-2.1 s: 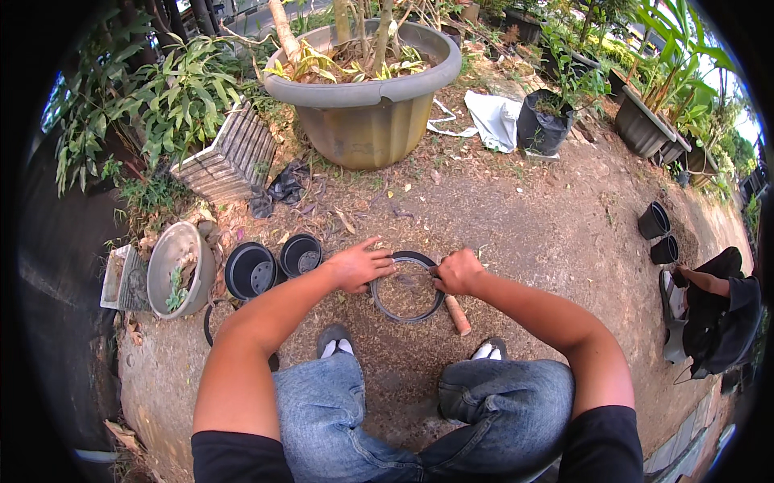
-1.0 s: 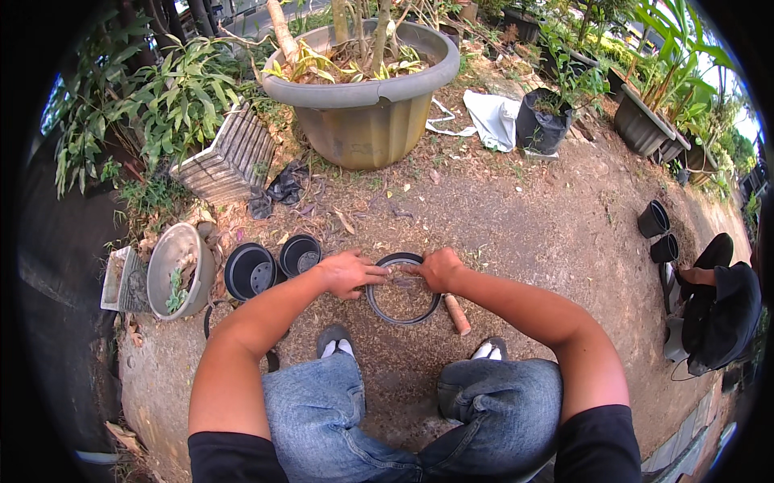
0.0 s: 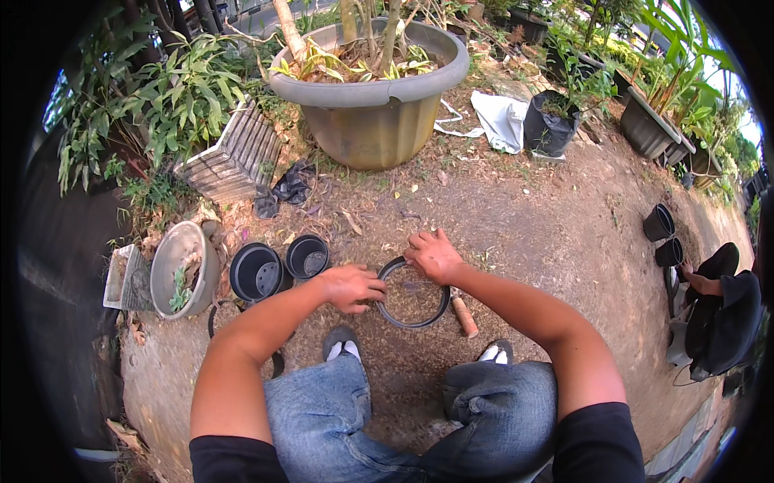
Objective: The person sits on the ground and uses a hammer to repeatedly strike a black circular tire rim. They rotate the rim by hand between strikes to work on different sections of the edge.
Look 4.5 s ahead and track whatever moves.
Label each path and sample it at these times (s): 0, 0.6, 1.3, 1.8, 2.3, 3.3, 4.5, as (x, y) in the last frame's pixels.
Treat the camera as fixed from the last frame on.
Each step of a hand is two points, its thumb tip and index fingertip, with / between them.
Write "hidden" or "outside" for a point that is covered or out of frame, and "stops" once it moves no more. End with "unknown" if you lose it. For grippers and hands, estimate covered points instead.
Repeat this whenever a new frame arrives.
left hand: (365, 310)/(384, 299) (385, 285)/(392, 273) (385, 286)/(386, 279) (387, 287)/(387, 282) (382, 276)/(380, 273) stops
right hand: (416, 263)/(411, 258) (453, 265)/(451, 261) (439, 285)/(438, 282) (441, 284)/(439, 280) (447, 253)/(447, 251) (435, 278)/(434, 274) (442, 285)/(432, 271)

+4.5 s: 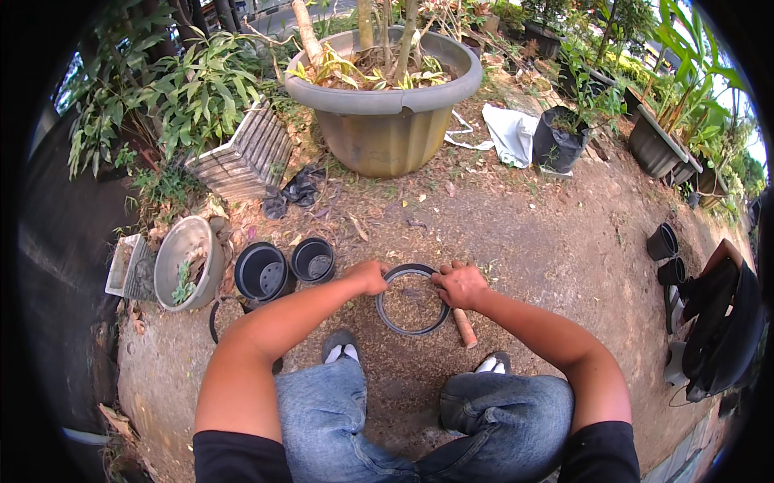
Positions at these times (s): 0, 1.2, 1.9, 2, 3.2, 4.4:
left hand: (384, 287)/(387, 279) (389, 315)/(398, 264) (383, 326)/(391, 318) (383, 327)/(392, 320) (386, 331)/(390, 325) (409, 331)/(409, 321)
right hand: (443, 295)/(434, 281) (441, 297)/(433, 288) (440, 307)/(429, 300) (441, 310)/(430, 301) (431, 318)/(428, 313) (439, 297)/(438, 294)

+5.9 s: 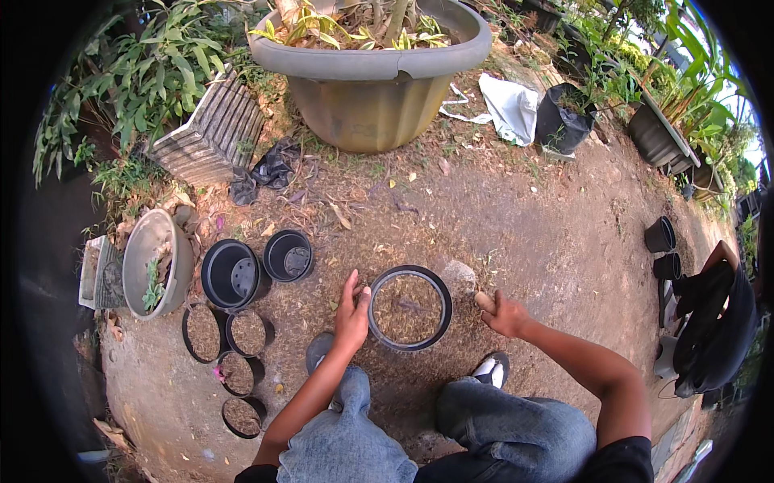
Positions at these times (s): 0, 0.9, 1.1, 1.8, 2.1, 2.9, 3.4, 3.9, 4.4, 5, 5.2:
garden trowel with wooden handle: (470, 290) (458, 304) (470, 301) (485, 301) (485, 301) (486, 314) (489, 299) (536, 416) stops
left hand: (368, 289)/(355, 271) (361, 286)/(367, 276) (361, 286)/(366, 277) (366, 284)/(369, 275) (365, 284)/(369, 274) (366, 283)/(368, 273) (380, 295)/(381, 276) (382, 295)/(382, 277) (359, 317)/(372, 281) (374, 308)/(401, 273) (388, 290)/(416, 267)
right hand: (483, 314)/(498, 297) (456, 321)/(463, 315) (467, 320)/(473, 316) (489, 322)/(499, 318) (486, 321)/(497, 313) (476, 331)/(488, 317) (470, 313)/(478, 316) (426, 299)/(418, 285) (439, 281)/(439, 277) (466, 287)/(440, 277) (455, 296)/(427, 279)

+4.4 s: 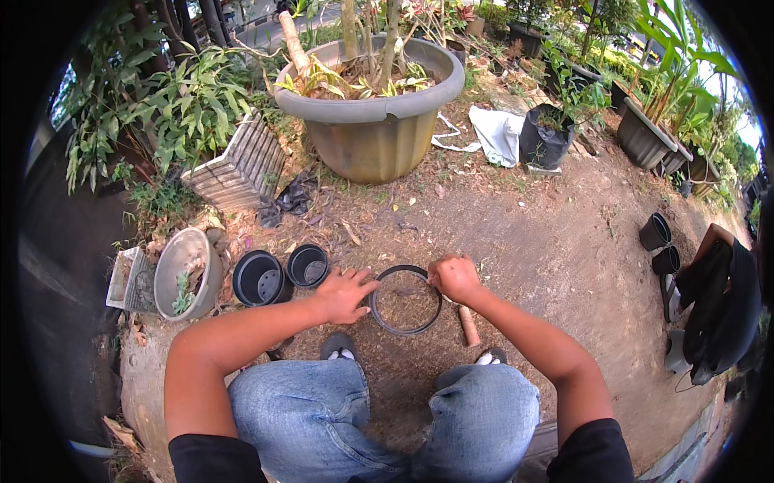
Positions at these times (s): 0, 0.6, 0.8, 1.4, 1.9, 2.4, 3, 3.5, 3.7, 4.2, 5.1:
left hand: (367, 310)/(378, 280) (380, 303)/(402, 274) (392, 289)/(416, 270) (378, 290)/(392, 269) (378, 334)/(359, 312) (390, 339)/(390, 320) (400, 354)/(410, 336) (382, 344)/(397, 333) (383, 347)/(401, 334) (377, 344)/(397, 330) (381, 334)/(393, 323)
right hand: (435, 280)/(435, 277) (458, 285)/(436, 279) (450, 294)/(425, 281) (455, 301)/(430, 285) (451, 301)/(427, 288) (454, 303)/(430, 289) (447, 320)/(450, 318) (433, 335)/(416, 328) (430, 331)/(408, 323) (432, 322)/(413, 314) (425, 296)/(422, 292)

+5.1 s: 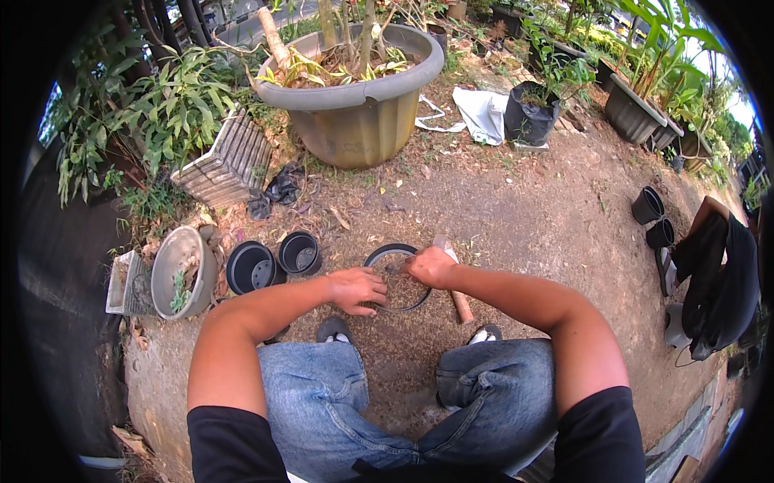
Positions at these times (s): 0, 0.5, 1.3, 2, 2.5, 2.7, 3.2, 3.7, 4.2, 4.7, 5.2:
left hand: (372, 316)/(385, 305) (368, 313)/(392, 300) (374, 317)/(396, 300) (375, 317)/(398, 294) (380, 317)/(402, 294) (379, 316)/(400, 295) (379, 314)/(397, 297) (376, 309)/(387, 293) (386, 315)/(399, 301) (383, 313)/(382, 301) (382, 309)/(377, 304)
right hand: (415, 276)/(412, 273) (423, 277)/(422, 270) (419, 266)/(418, 260) (423, 269)/(421, 267) (434, 251)/(434, 245) (438, 254)/(435, 244) (429, 283)/(413, 268) (428, 277)/(427, 272) (428, 277)/(427, 271) (426, 270)/(427, 263) (429, 257)/(428, 253)

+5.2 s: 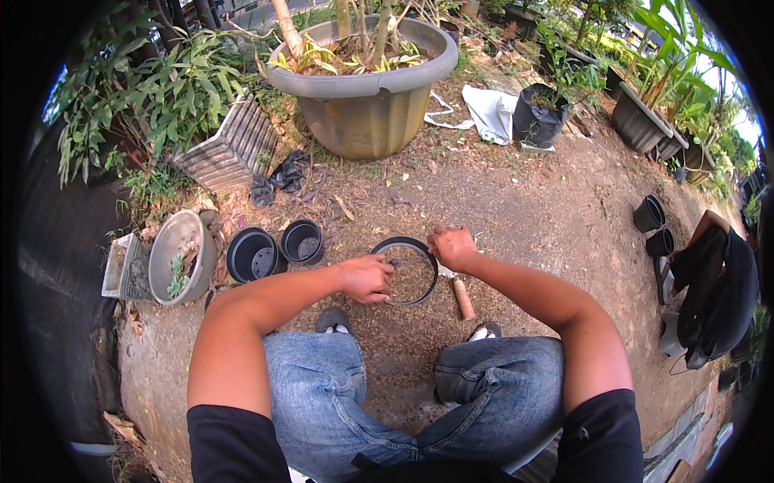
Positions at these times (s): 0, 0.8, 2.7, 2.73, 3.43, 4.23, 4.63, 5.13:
left hand: (386, 301)/(381, 296) (383, 294)/(388, 291) (383, 294)/(380, 290) (385, 294)/(382, 289) (391, 289)/(389, 280) (377, 297)/(378, 286) (374, 302)/(377, 290) (376, 306)/(384, 296)
right hand: (434, 251)/(434, 247) (433, 259)/(433, 248) (443, 247)/(446, 243) (441, 248)/(442, 243) (429, 259)/(426, 255) (423, 287)/(425, 276) (427, 287)/(433, 272) (422, 293)/(427, 284)

